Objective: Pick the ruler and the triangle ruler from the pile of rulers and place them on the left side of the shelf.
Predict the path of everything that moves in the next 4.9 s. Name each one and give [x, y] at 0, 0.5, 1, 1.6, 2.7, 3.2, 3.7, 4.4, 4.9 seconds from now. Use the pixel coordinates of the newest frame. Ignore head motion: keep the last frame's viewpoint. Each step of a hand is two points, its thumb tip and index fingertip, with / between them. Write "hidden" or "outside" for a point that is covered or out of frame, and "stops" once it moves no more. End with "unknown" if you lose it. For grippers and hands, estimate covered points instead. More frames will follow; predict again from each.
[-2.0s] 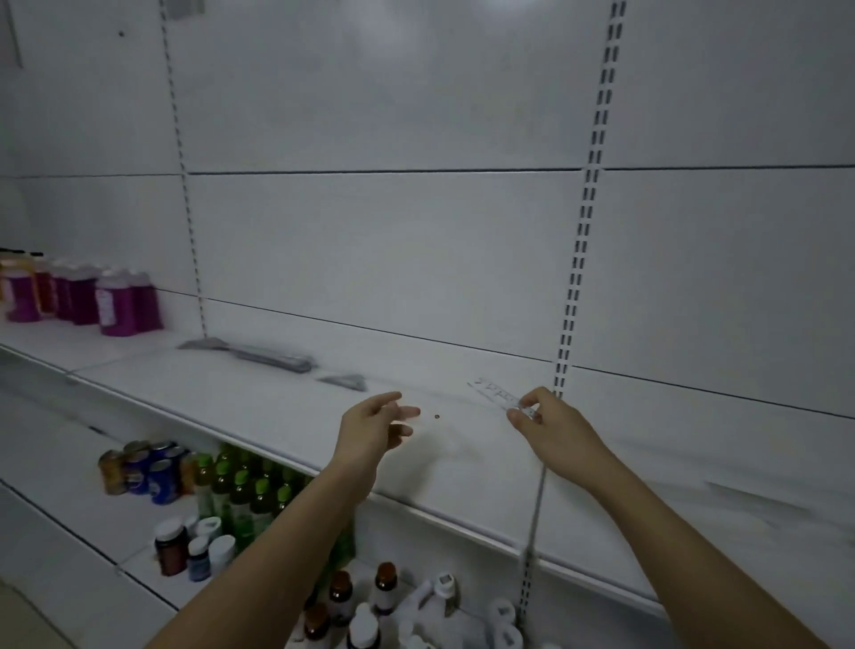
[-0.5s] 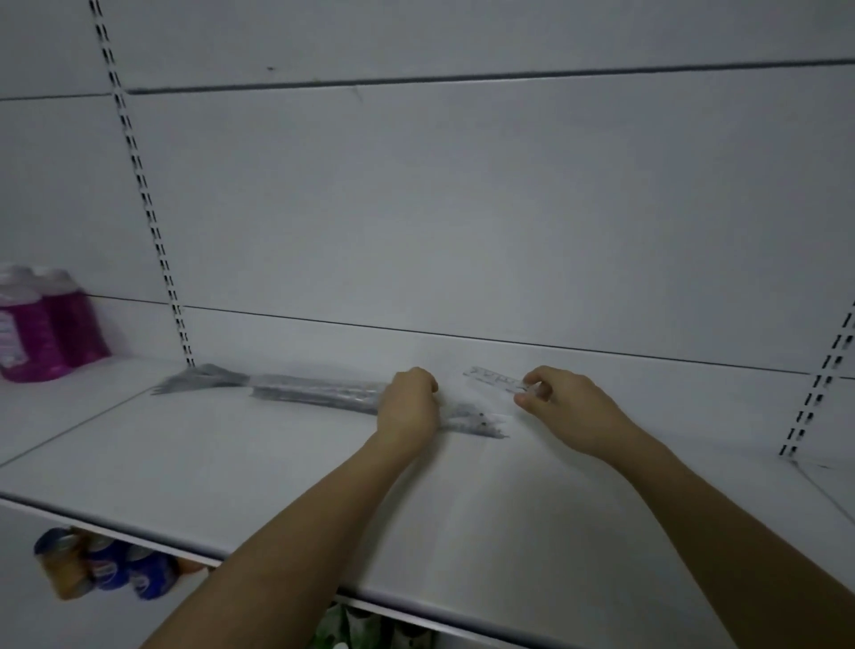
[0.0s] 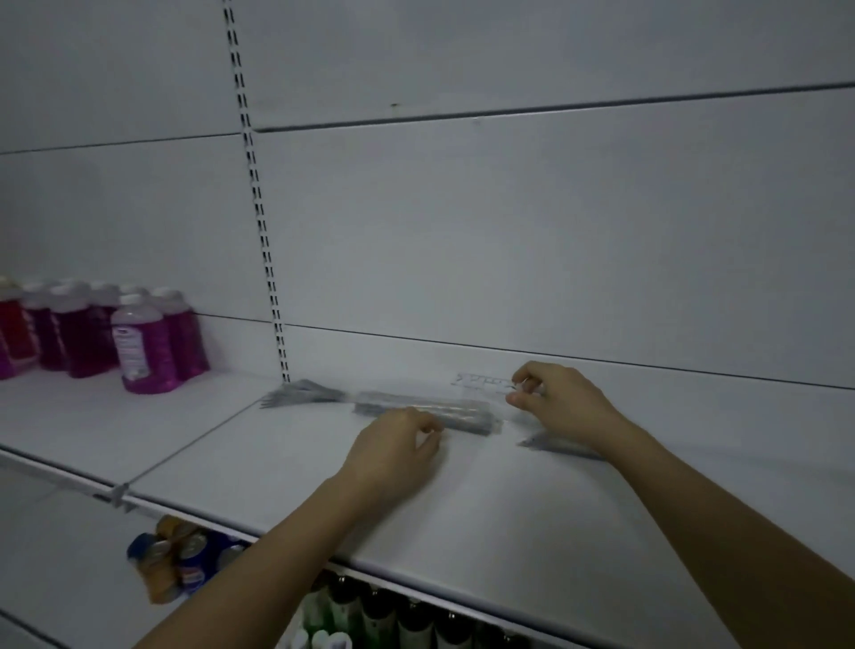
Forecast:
clear straight ruler: [492, 385] [391, 389] [385, 397] hidden hidden hidden hidden hidden hidden
left hand: [438, 430]/[443, 428] [359, 457]/[368, 438] [355, 454]/[365, 437] [443, 458]/[448, 441] outside outside outside outside outside
right hand: [506, 392]/[512, 383] [398, 391]/[409, 386] [396, 398]/[408, 384] [483, 443]/[502, 471] outside outside outside outside outside

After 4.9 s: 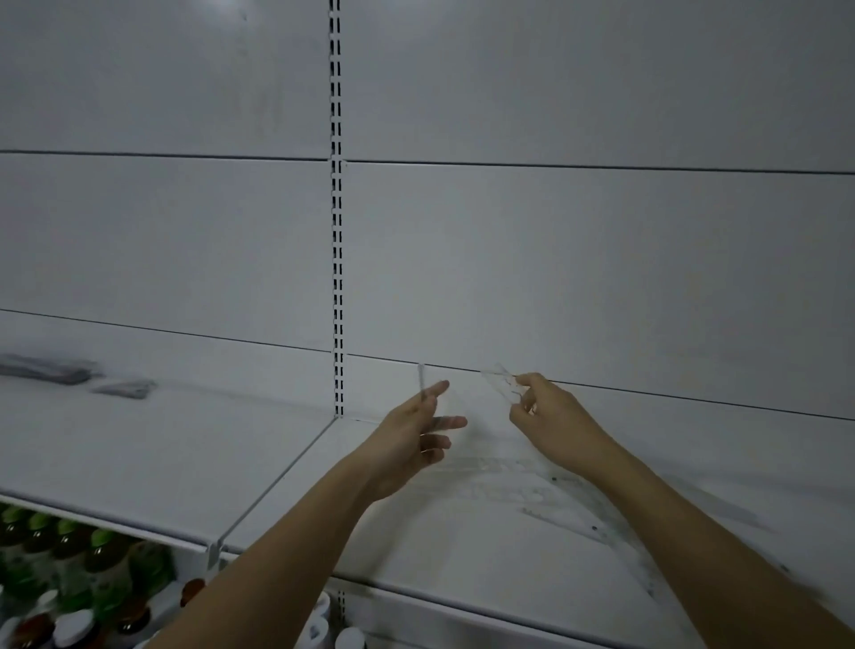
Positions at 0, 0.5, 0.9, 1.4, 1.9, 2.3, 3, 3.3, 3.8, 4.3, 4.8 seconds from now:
clear straight ruler: [505, 385] [511, 409] [370, 397] [145, 393] [137, 369] [145, 352] [59, 341] [13, 345] [18, 356] hidden hidden
clear triangle ruler: [422, 384] [446, 408] [316, 426] [88, 440] [111, 410] [158, 392] hidden hidden hidden hidden hidden
left hand: [437, 397]/[453, 387] [447, 414]/[436, 399] [304, 427]/[288, 389] [36, 445]/[32, 417] [66, 405]/[70, 388] [122, 378]/[122, 372] [11, 351]/[29, 352] outside outside outside outside
right hand: [515, 405]/[513, 387] [518, 425]/[528, 437] [375, 407]/[371, 397] [146, 407]/[169, 384] [136, 378]/[156, 366] [146, 358]/[166, 352] [60, 347]/[82, 340] [17, 349]/[33, 340] [18, 361]/[32, 354] outside/[3, 347] outside/[7, 401]

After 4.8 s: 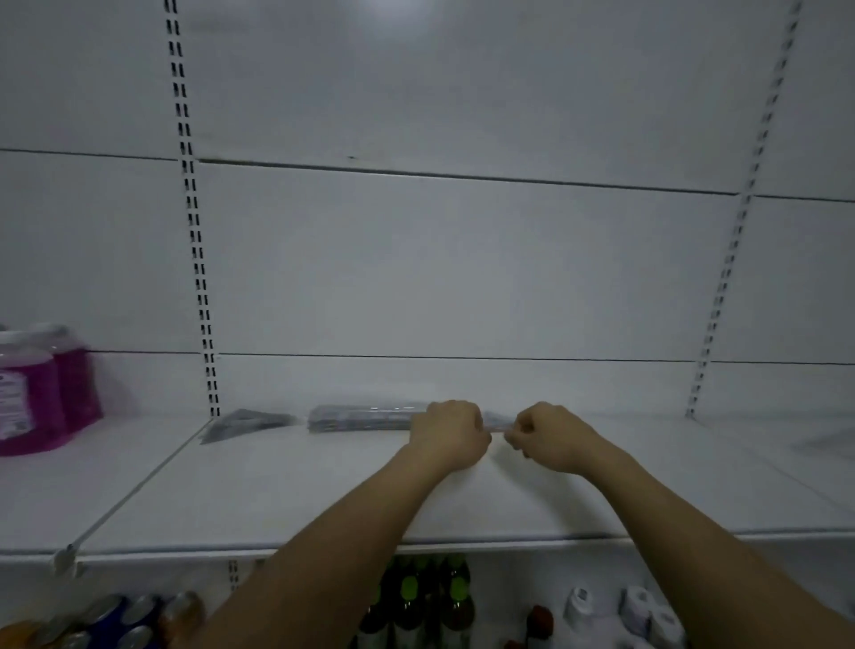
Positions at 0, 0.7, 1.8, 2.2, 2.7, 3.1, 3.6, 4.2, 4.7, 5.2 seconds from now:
clear straight ruler: hidden hidden outside outside outside outside outside [829, 490] [545, 466] [410, 409]
clear triangle ruler: hidden hidden outside outside outside outside outside [833, 460] [580, 428] [447, 383]
left hand: [484, 428]/[476, 428] outside outside outside outside outside outside [828, 447]/[825, 459] [554, 490]/[526, 450] [407, 429]/[392, 409]
right hand: [506, 433]/[522, 450] outside outside outside outside outside outside [850, 473]/[809, 423] [595, 439]/[577, 414] [450, 386]/[449, 370]

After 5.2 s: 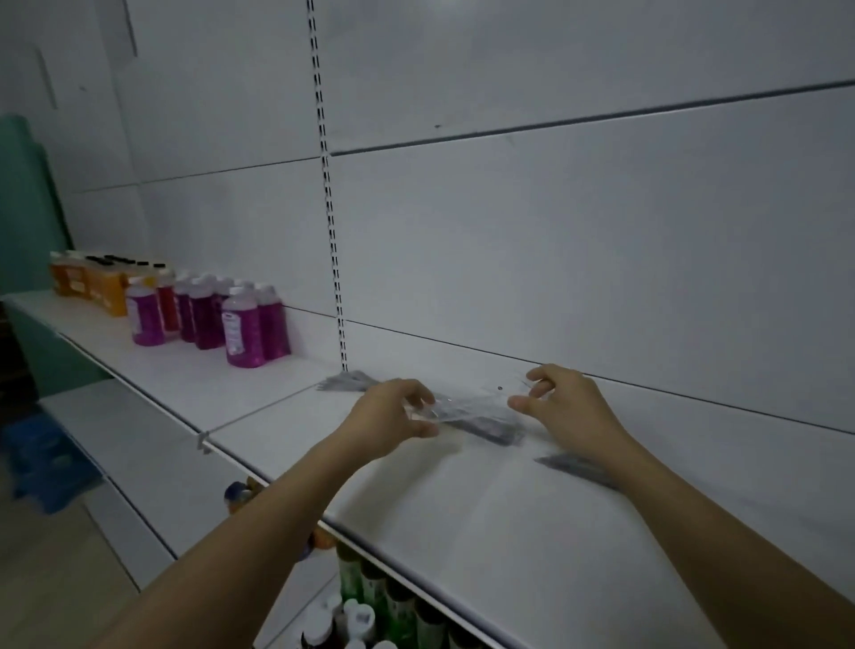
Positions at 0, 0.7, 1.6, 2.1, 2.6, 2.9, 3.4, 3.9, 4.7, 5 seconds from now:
clear triangle ruler: [513, 393] [475, 368] [348, 371] [339, 373] hidden hidden hidden hidden hidden hidden
left hand: [438, 432]/[432, 405] [454, 411]/[462, 388] [308, 409]/[325, 400] [307, 409]/[324, 401] [425, 448]/[440, 435] outside unknown
right hand: [508, 398]/[525, 378] [472, 368]/[497, 354] [343, 371]/[364, 358] [339, 367]/[353, 361] [450, 463]/[449, 500] outside unknown

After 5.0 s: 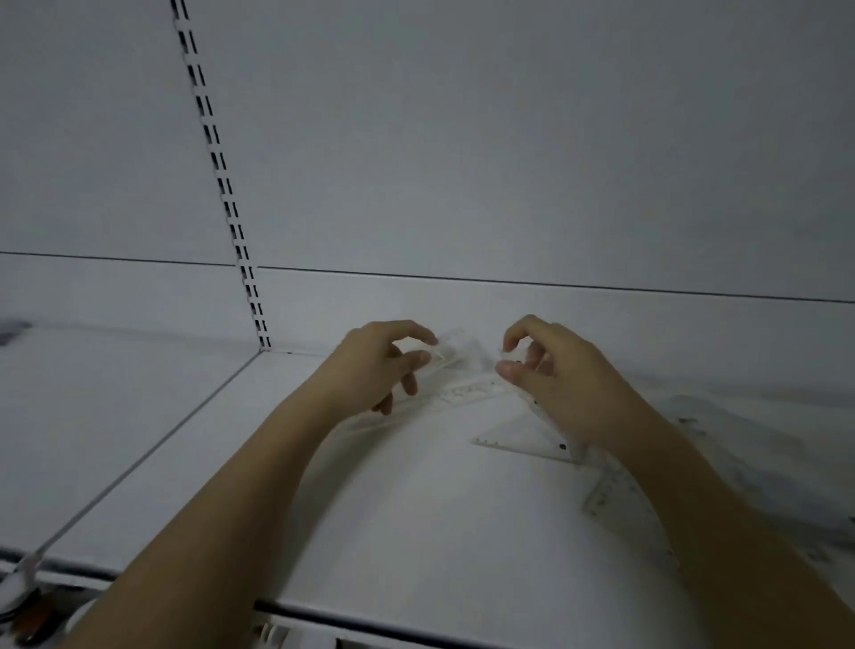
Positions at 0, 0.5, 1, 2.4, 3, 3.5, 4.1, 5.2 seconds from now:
clear straight ruler: [430, 359] [430, 348] [394, 334] outside outside outside hidden hidden
clear triangle ruler: [494, 357] [498, 352] [465, 345] outside outside outside outside hidden
left hand: [424, 347]/[438, 342] [421, 346]/[425, 355] [389, 347]/[390, 340] outside outside outside outside outside
right hand: [498, 358]/[504, 355] [530, 355]/[524, 339] [499, 350]/[495, 328] outside outside outside outside outside

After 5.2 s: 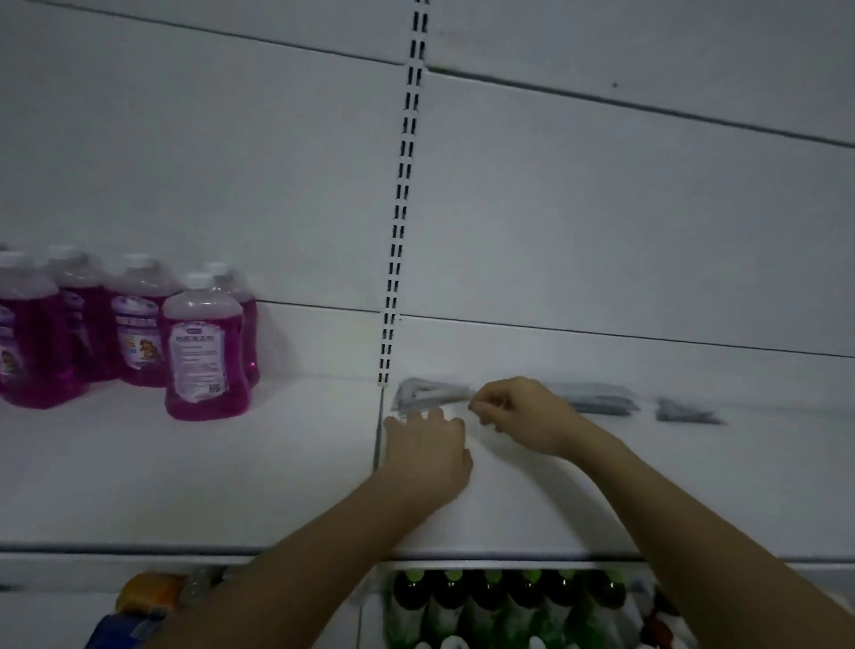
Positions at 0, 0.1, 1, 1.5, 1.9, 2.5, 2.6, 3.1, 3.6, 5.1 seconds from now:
left hand: [467, 441]/[451, 428] [511, 422]/[497, 409] outside outside outside outside outside outside outside outside
right hand: [475, 404]/[473, 416] [526, 406]/[528, 427] outside outside outside outside outside outside outside outside

